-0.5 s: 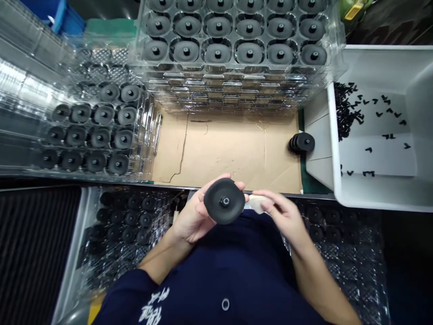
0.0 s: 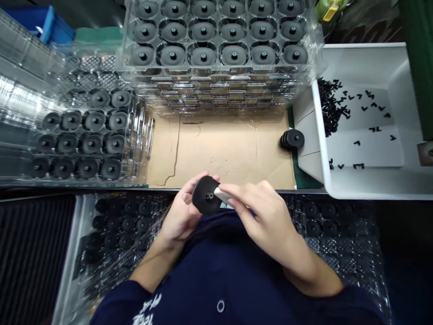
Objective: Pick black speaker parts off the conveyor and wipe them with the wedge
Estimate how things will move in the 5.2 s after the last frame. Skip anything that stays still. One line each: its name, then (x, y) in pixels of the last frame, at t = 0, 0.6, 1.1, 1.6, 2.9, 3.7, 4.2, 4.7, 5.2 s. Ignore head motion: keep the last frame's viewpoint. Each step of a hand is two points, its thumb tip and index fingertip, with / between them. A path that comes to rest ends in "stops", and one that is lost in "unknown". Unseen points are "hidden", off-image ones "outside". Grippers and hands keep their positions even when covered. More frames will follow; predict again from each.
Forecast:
black oval speaker part: (208, 196) (206, 197) (214, 195) hidden (209, 199) (206, 211) (203, 219) (204, 211) (205, 202)
cream wedge sponge: (223, 195) (204, 214) (221, 186) (203, 180) (222, 178) (177, 208) (203, 197) (196, 187) (226, 193)
left hand: (207, 207)/(213, 173) (206, 213)/(205, 167) (208, 212)/(211, 172) unknown
right hand: (229, 189)/(215, 179) (219, 217)/(202, 199) (232, 203)/(217, 192) (224, 185)/(208, 181) (231, 184)/(219, 168) (189, 217)/(174, 204) (211, 217)/(195, 212) (207, 192)/(196, 184) (230, 195)/(221, 180)

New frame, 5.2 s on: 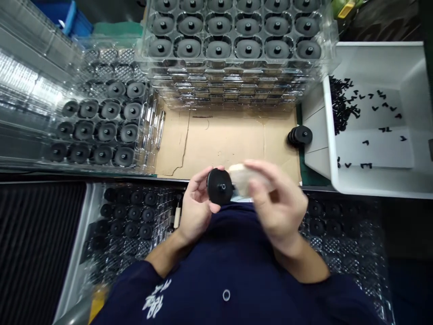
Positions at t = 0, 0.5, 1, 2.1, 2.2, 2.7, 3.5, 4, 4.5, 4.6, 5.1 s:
black oval speaker part: (220, 187) (211, 183) (208, 196) (220, 198) (222, 198) (217, 196) (222, 193) (228, 204) (231, 194) (235, 189) (308, 223)
cream wedge sponge: (242, 179) (225, 200) (210, 185) (233, 163) (235, 162) (248, 159) stops
left hand: (222, 205)/(208, 170) (216, 198)/(204, 167) (203, 188)/(214, 168) unknown
right hand: (244, 182)/(236, 168) (231, 194)/(221, 186) (222, 191)/(212, 177) (218, 184)/(204, 178) (232, 162)/(222, 157) (257, 160)/(251, 156) (235, 198)/(228, 186) (237, 209)/(243, 201) (256, 197)/(252, 198) (269, 195)/(257, 192) (315, 218)/(308, 215)

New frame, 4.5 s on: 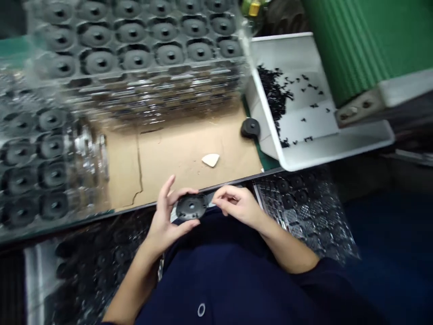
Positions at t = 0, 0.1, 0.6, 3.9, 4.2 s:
black oval speaker part: (191, 207) (195, 199) (278, 202) hidden hidden
left hand: (198, 218)/(174, 175) (201, 207)/(181, 171) (233, 205)/(233, 193) (181, 170)/(189, 150) (187, 168)/(190, 149)
right hand: (215, 202)/(214, 203) (227, 196)/(216, 196) (282, 196)/(277, 195) unknown

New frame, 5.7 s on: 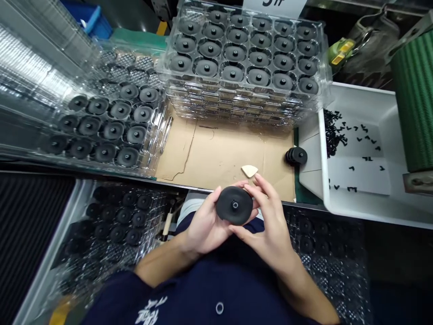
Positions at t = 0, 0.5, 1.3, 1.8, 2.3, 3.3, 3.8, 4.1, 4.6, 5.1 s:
black oval speaker part: (234, 206) (240, 205) (236, 201) (225, 193) (220, 191) (213, 192) (224, 205) (230, 213) (240, 214) (244, 214)
left hand: (223, 185)/(246, 180) (229, 186)/(252, 181) (226, 185)/(247, 176) (210, 176)/(229, 170) (208, 176)/(224, 172) (206, 178)/(213, 174) (204, 183)/(231, 175) (210, 189)/(237, 184) (220, 188)/(248, 185) (224, 190)/(251, 185)
right hand: (231, 222)/(245, 185) (237, 219)/(248, 187) (236, 215)/(241, 183) (228, 208)/(237, 174) (222, 206)/(227, 177) (214, 207)/(220, 176) (222, 222)/(235, 184) (228, 230)/(243, 191) (234, 229)/(255, 192) (237, 229)/(258, 194)

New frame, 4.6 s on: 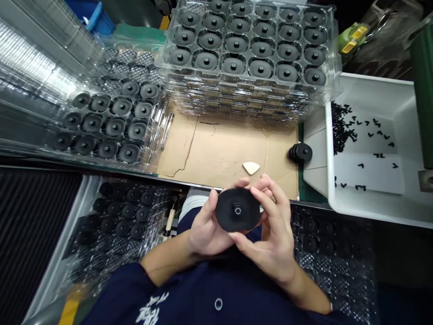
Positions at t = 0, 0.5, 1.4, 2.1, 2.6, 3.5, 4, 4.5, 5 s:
black oval speaker part: (237, 210) (242, 210) (242, 214) (242, 210) (243, 207) (240, 202) (236, 206) (235, 210) (229, 203)
left hand: (216, 183)/(245, 181) (221, 185)/(249, 181) (219, 191)/(253, 190) (221, 194)/(255, 188) (221, 186)/(252, 183) (220, 185)/(242, 188) (220, 201)/(244, 190) (222, 220)/(241, 187) (220, 211)/(235, 186)
right hand: (232, 226)/(252, 188) (235, 226)/(256, 190) (234, 233)/(256, 194) (232, 231)/(256, 191) (233, 231)/(255, 188) (244, 221)/(240, 184) (247, 215)/(239, 183) (249, 214)/(243, 186) (243, 206)/(237, 183)

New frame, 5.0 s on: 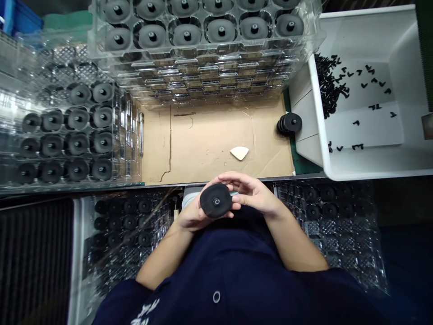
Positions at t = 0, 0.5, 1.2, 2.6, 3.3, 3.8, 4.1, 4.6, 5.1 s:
black oval speaker part: (216, 200) (212, 199) (191, 221) (195, 228) (227, 215) (237, 213) (239, 214) (235, 213) (234, 211)
left hand: (205, 212)/(222, 179) (202, 209)/(218, 183) (182, 239)/(187, 207) (187, 254)/(180, 217) (216, 240)/(212, 203) (227, 235)/(222, 201) (228, 232)/(224, 200) (222, 230)/(223, 196) (220, 230)/(224, 194)
right hand: (231, 201)/(220, 178) (223, 199)/(213, 180) (207, 193)/(205, 185) (247, 162)/(242, 158) stops

